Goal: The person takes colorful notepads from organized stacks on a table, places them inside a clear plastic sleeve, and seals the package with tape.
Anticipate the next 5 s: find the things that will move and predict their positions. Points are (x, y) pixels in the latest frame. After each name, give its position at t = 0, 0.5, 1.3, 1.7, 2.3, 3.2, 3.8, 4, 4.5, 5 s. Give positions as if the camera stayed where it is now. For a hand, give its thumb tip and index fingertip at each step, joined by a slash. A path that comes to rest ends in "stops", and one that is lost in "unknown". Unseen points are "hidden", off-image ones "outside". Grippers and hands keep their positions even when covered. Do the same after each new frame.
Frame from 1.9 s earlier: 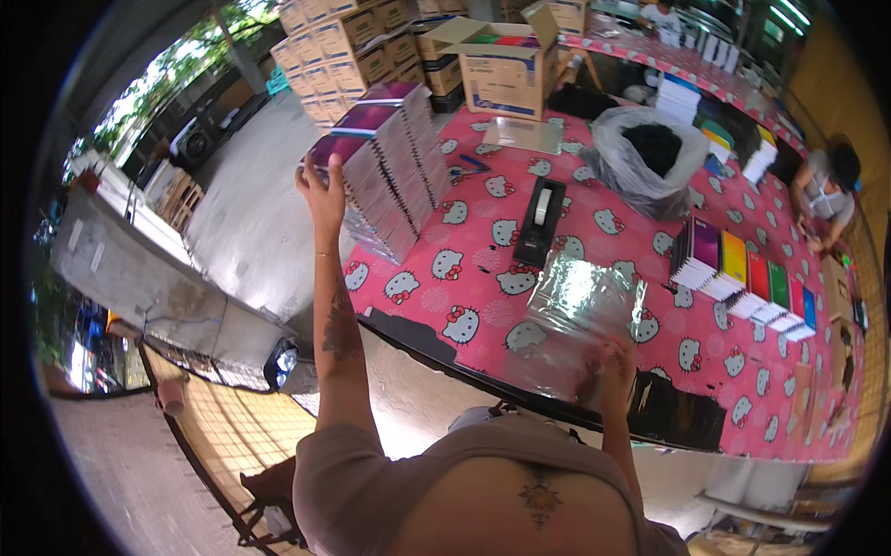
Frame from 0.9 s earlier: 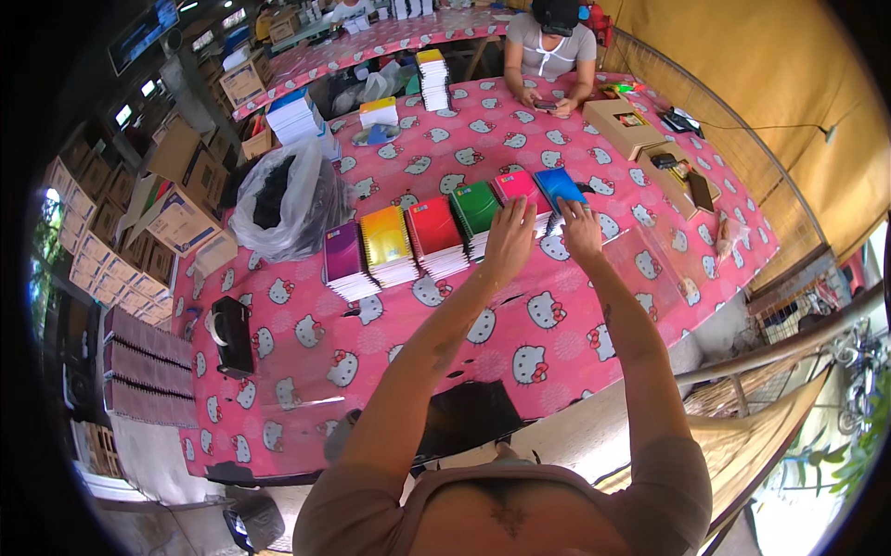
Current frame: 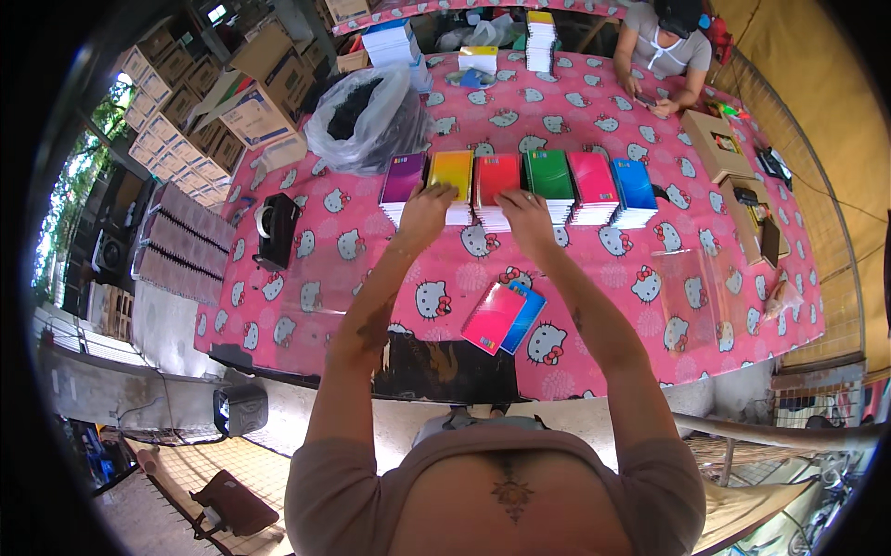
red notepad: (497, 179) (521, 325) hidden hidden hidden hidden hidden hidden hidden hidden
yellow notepad: (450, 177) (497, 312) (485, 324) (485, 324) (485, 324) hidden hidden hidden hidden hidden
green notepad: (548, 175) (548, 175) (517, 304) (522, 301) (522, 301) (522, 301) hidden hidden hidden hidden
yellow notepad: hidden (454, 178) (475, 221) (487, 300) (488, 318) (488, 318) (488, 318) (488, 318) hidden hidden
pink notepad: (592, 178) (592, 178) (592, 178) (592, 178) (574, 203) (519, 339) (509, 351) (509, 351) hidden hidden
red notepad: hidden (502, 183) (502, 183) (502, 183) (492, 184) (491, 339) (491, 339) (491, 339) (491, 339) hidden
purple notepad: (402, 178) (402, 178) (402, 178) (402, 178) (402, 178) (411, 180) (521, 314) (519, 309) (513, 316) hidden
left hand: (444, 206)/(455, 186) (489, 293)/(494, 271) (455, 255)/(466, 239) (467, 321)/(484, 306) (490, 207)/(494, 185) (399, 189)/(389, 185) (519, 290)/(536, 268) (455, 268)/(444, 248) (462, 272)/(451, 249) (447, 356)/(445, 306)
right hand: (510, 217)/(498, 194) (554, 265)/(553, 246) (513, 329)/(509, 314) (565, 262)/(566, 244) (595, 232)/(593, 216) (535, 328)/(546, 312) (523, 330)/(530, 290) (535, 315)/(524, 293) (545, 325)/(547, 318) (486, 320)/(490, 312)

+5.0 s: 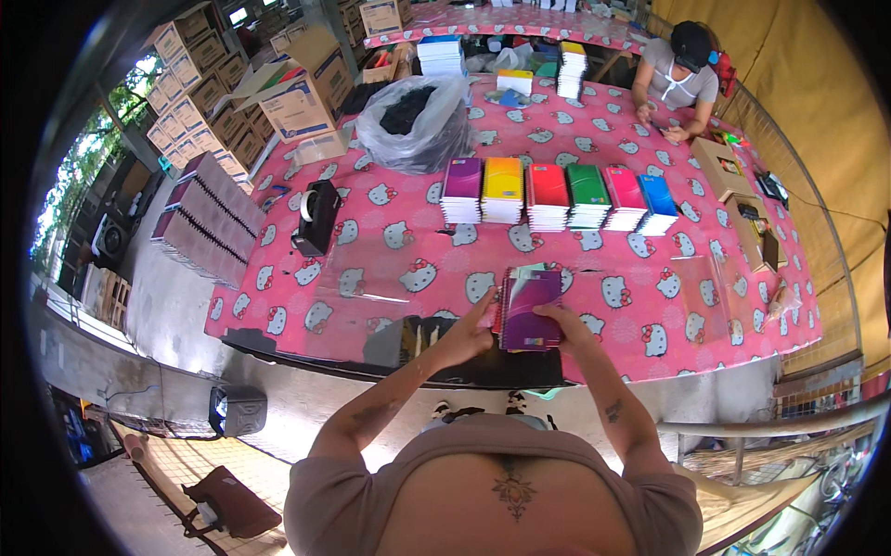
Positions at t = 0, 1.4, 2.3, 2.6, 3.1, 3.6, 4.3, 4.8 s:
stack of colorful spiral notepads: (530, 309) (483, 334) (365, 291) (366, 291) (366, 291) (366, 291) (365, 281) (361, 280)
clear plastic sleeve: (379, 267) (379, 267) (379, 267) (367, 288) (355, 290) (368, 278) (362, 268) (363, 269)
left hand: (500, 338)/(497, 291) (487, 365)/(489, 303) (357, 276)/(348, 290) (340, 300)/(340, 304) (328, 328)/(331, 322) (340, 286)/(345, 286) (319, 252)/(307, 238) (362, 232)/(362, 221)
right hand: (536, 305)/(535, 301) (468, 348)/(490, 315) (385, 287)/(407, 292) (407, 319)/(411, 314) (389, 337)/(388, 330) (403, 288)/(406, 296) (350, 317)/(352, 291) (348, 315)/(348, 291)

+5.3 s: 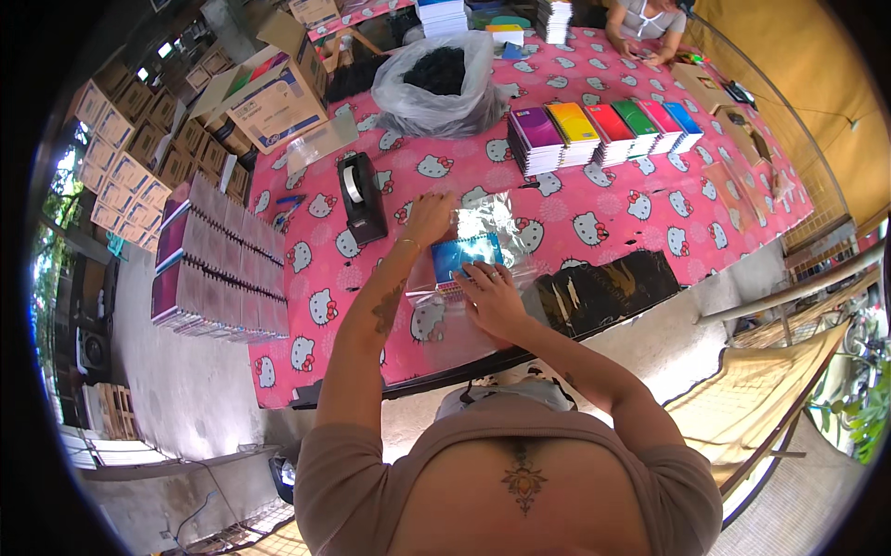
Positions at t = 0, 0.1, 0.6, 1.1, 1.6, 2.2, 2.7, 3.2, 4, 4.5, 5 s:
clear plastic sleeve: (472, 246) (469, 248) (469, 246) (470, 254) (464, 260) (459, 264) (466, 258) (467, 253) (469, 246) (457, 259) (471, 254)
left hand: (449, 212)/(450, 205) (449, 210)/(446, 206) (460, 250)/(459, 243) (469, 269)/(469, 255) (421, 285)/(410, 269) (352, 236)/(357, 240) (464, 266)/(448, 280) (486, 278)/(479, 259) (357, 215)/(360, 216) (422, 262)/(426, 246) (449, 237)/(456, 230)
right hand: (469, 300)/(460, 275) (468, 300)/(458, 276) (464, 300)/(456, 273) (475, 292)/(474, 258) (490, 277)/(481, 262) (486, 284)/(480, 268) (487, 285)/(483, 273) (464, 225)/(455, 230) (489, 253)/(480, 238) (456, 269)/(442, 245) (496, 274)/(479, 237)

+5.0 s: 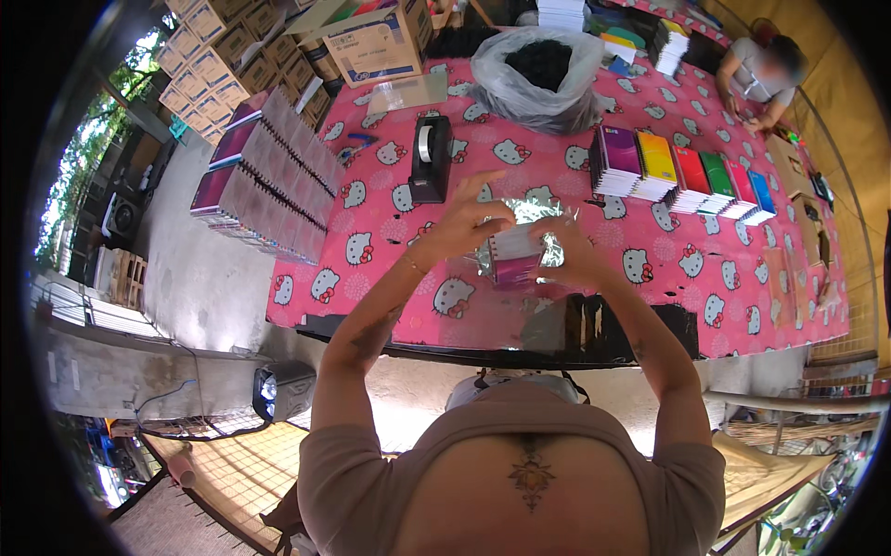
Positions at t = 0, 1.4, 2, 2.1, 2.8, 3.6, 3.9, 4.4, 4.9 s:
stack of colorful spiral notepads: (517, 256) (519, 262) (517, 260) (505, 263) (509, 263) (518, 267) (523, 269) (508, 277) (510, 273)
clear plastic sleeve: (517, 250) (521, 250) (517, 252) (505, 255) (509, 255) (518, 260) (523, 262) (502, 268) (506, 262)
left hand: (502, 227)/(510, 223) (512, 234)/(507, 211) (420, 185)/(422, 185) (402, 200)/(404, 201) (502, 228)/(502, 233) (499, 266)/(483, 233) (429, 185)/(422, 176) (407, 194)/(405, 190) (494, 245)/(502, 239)
right hand: (534, 277)/(531, 237) (528, 241)/(537, 215) (530, 247)/(540, 226) (518, 249)/(527, 227) (522, 243)/(529, 224) (526, 280)/(534, 236) (547, 238)/(544, 220) (489, 270)/(496, 254) (507, 273)/(515, 241)

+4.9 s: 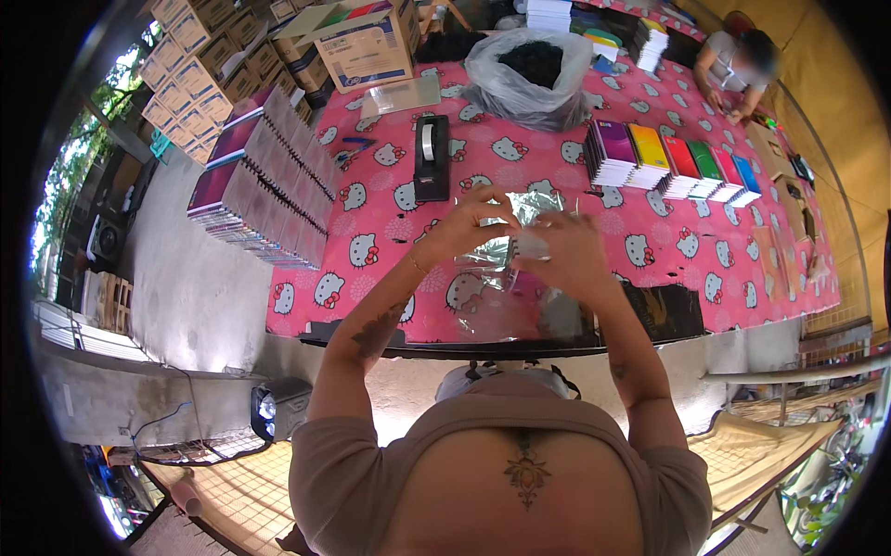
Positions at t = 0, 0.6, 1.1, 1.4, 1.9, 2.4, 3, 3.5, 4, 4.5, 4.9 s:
stack of colorful spiral notepads: (529, 260) (547, 263) (555, 261) (557, 266) (544, 260) (546, 256) (547, 257) (480, 261) (278, 283) (341, 276) (341, 276)
clear plastic sleeve: (523, 250) (547, 255) (555, 253) (556, 254) (542, 251) (545, 248) (547, 249) (478, 259) (278, 283) (341, 276) (341, 276)
blue notepad: hidden hidden hidden hidden (748, 175) (748, 175) (748, 175) (748, 175) (748, 175) (748, 175) (779, 200)
left hand: (509, 234)/(517, 228) (549, 227)/(542, 180) (524, 257)/(526, 232) (523, 256)/(526, 240) (437, 180)/(423, 168) (421, 187)/(422, 190) (524, 233)/(506, 223) (480, 277)/(452, 248) (286, 283)/(265, 307) (683, 233)/(692, 206) (730, 190)/(737, 180)
right hand: (526, 261)/(532, 228) (547, 277)/(545, 256) (549, 260)/(543, 230) (544, 260)/(542, 236) (534, 247)/(539, 223) (545, 244)/(549, 223) (548, 244)/(552, 219) (562, 271)/(557, 262) (563, 272)/(563, 258) (732, 214)/(743, 192) (763, 226)/(764, 218)

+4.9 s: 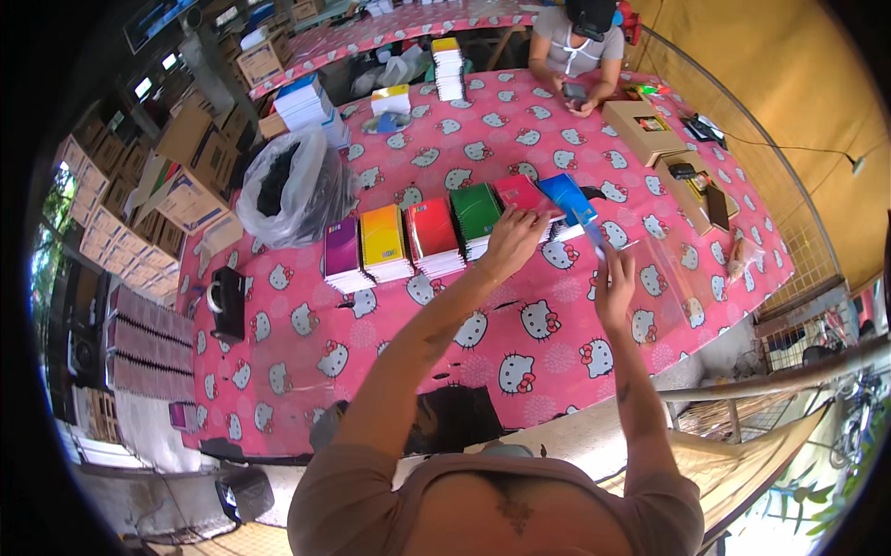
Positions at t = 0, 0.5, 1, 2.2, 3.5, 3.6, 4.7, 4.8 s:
blue notepad: (593, 232) (518, 366) (518, 366) (518, 366) hidden hidden hidden hidden
pink notepad: (522, 196) (478, 355) (462, 355) hidden hidden hidden hidden hidden
green notepad: (475, 211) (489, 208) (489, 351) (511, 344) (511, 344) (511, 344) hidden hidden
yellow notepad: (383, 235) (383, 235) (431, 269) (475, 353) hidden hidden hidden hidden
red notepad: (432, 227) (432, 227) (432, 227) (437, 226) (501, 357) (501, 357) hidden hidden
blue notepad: (564, 196) (564, 196) (564, 196) (564, 196) (579, 196) (571, 193) (509, 351) (509, 351)
green notepad: hidden hidden (484, 210) (484, 210) (494, 206) (487, 206) (481, 361) (481, 361)
pink notepad: hidden hidden hidden hidden (534, 199) (534, 199) (504, 247) (484, 326)
purple notepad: (341, 246) (341, 246) (341, 246) (341, 246) (341, 246) (341, 246) (354, 247) (395, 304)
left hand: (535, 231)/(543, 212) (483, 306)/(474, 297) (408, 299)/(415, 276) (443, 253)/(445, 230) (501, 246)/(497, 224) (496, 238)/(496, 217) (355, 272)/(349, 244) (400, 283)/(395, 268)
right hand: (602, 262)/(601, 250) (499, 249)/(492, 229) (515, 328)/(500, 329) (507, 241)/(502, 202) (581, 222)/(578, 199) (579, 221)/(577, 200) (536, 265)/(529, 252) (514, 302)/(503, 294)

